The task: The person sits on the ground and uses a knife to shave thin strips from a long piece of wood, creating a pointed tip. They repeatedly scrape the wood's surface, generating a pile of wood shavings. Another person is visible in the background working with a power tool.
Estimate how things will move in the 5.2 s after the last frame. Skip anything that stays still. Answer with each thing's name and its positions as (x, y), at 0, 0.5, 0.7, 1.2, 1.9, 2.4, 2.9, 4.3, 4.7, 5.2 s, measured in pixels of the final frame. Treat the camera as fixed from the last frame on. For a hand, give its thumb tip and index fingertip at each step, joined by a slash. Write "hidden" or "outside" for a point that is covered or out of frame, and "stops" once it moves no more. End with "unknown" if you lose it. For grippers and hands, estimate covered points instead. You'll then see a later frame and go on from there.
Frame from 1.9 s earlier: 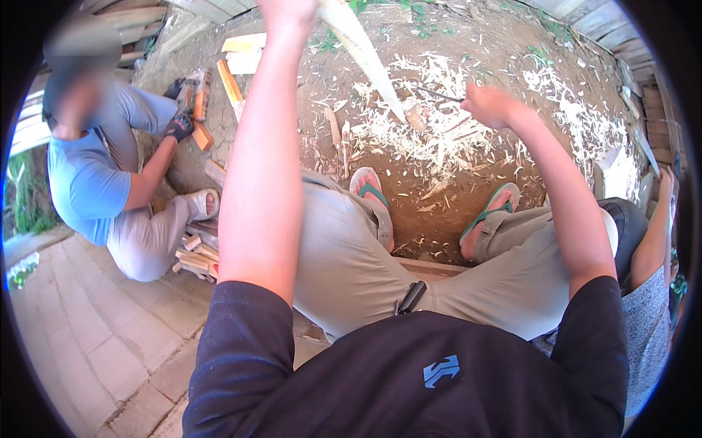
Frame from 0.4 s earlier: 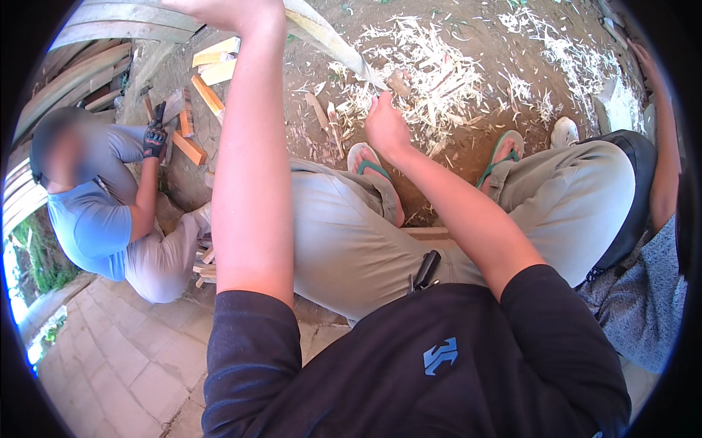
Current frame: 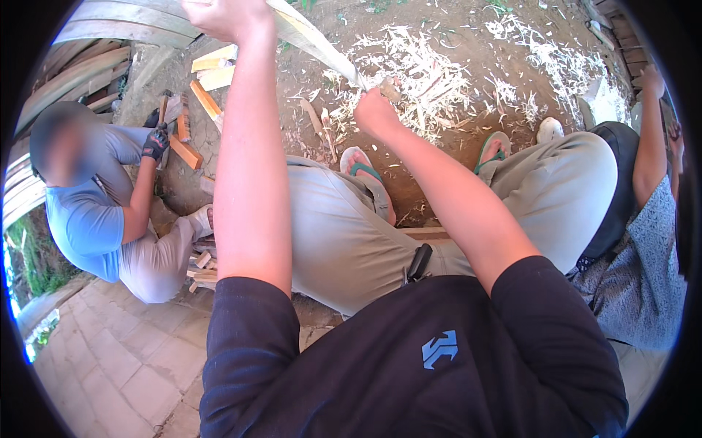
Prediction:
long pointed wooden stake: (285, 20) (278, 12) (223, 7) (248, 240) (380, 267) (350, 260) (349, 267) (354, 268) (351, 272) (348, 265)
small carving knife: (361, 85) (376, 86) (374, 93) (377, 114) (393, 120) (387, 125) (392, 122) (388, 120) (394, 122) (388, 122)
left hand: outside outside outside (285, 187)/(241, 187) (416, 268)/(351, 224) (400, 261)/(369, 203) (398, 259)/(366, 202) (403, 266)/(372, 206) (401, 265)/(373, 208) (398, 262)/(367, 201)
right hand: (362, 101)/(371, 101) (389, 118)/(388, 118) (392, 121)/(389, 121) (397, 145)/(393, 144) (408, 150)/(406, 147) (398, 153)/(406, 150) (411, 145)/(410, 144) (403, 149)/(404, 146) (420, 152)/(416, 146) (401, 156)/(405, 151)

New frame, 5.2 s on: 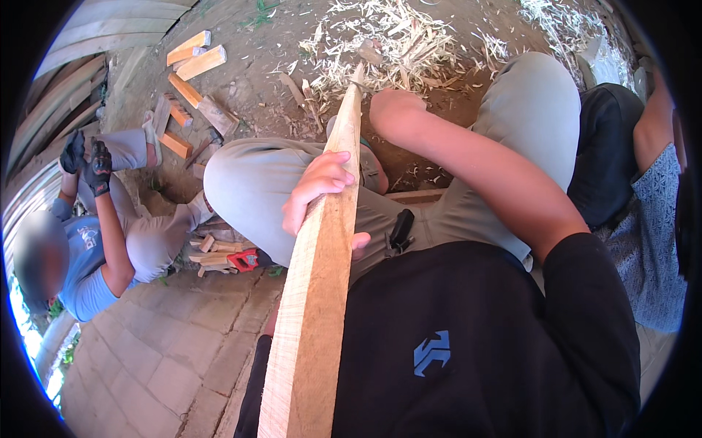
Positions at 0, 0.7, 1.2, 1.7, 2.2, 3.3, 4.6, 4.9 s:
long pointed wooden stake: (321, 246) (326, 246) (325, 243) (328, 245) (326, 243) (334, 238) (329, 231) (323, 233)
left hand: (372, 239)/(335, 180) (377, 236)/(345, 178) (375, 243)/(340, 178) (381, 242)/(348, 179) (378, 242)/(342, 177) (386, 237)/(347, 170) (375, 237)/(337, 169) (366, 233)/(331, 171)
right hand: (382, 122)/(387, 116) (401, 111)/(399, 107) (389, 110)/(386, 102) (388, 100)/(388, 96) (389, 112)/(389, 112) (393, 115)/(395, 115) (385, 111)/(384, 106) (382, 118)/(380, 106)

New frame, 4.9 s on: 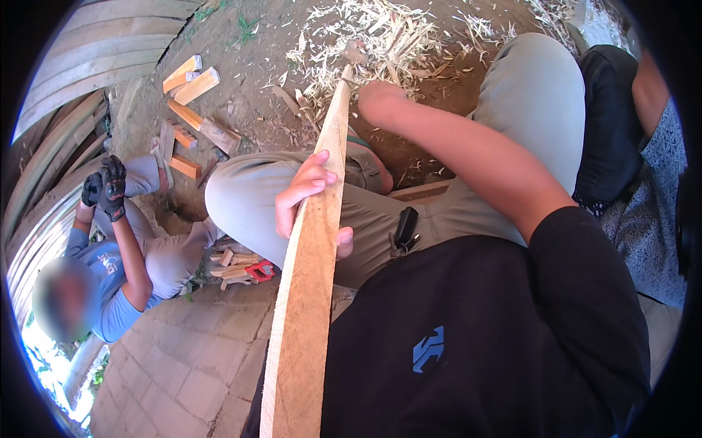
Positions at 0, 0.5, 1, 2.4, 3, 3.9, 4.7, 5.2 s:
long pointed wooden stake: (310, 243) (311, 256) (313, 256) (314, 241) (313, 245) (316, 253) (332, 257) (349, 269)
small carving knife: (353, 84) (355, 78) (357, 85) (360, 77) (358, 79) (360, 75) (358, 67) (370, 66)
left hand: (351, 239)/(314, 182) (357, 234)/(323, 179) (361, 230)/(322, 180) (365, 231)/(321, 179) (363, 234)/(320, 179) (360, 224)/(324, 180) (372, 216)/(333, 178) (384, 214)/(347, 186)
right hand: (376, 117)/(373, 105) (376, 98)/(374, 90) (379, 100)/(380, 99) (382, 88)/(384, 88) (377, 96)/(377, 89) (380, 99)/(378, 83) (375, 79)/(373, 77) (387, 71)/(391, 72)

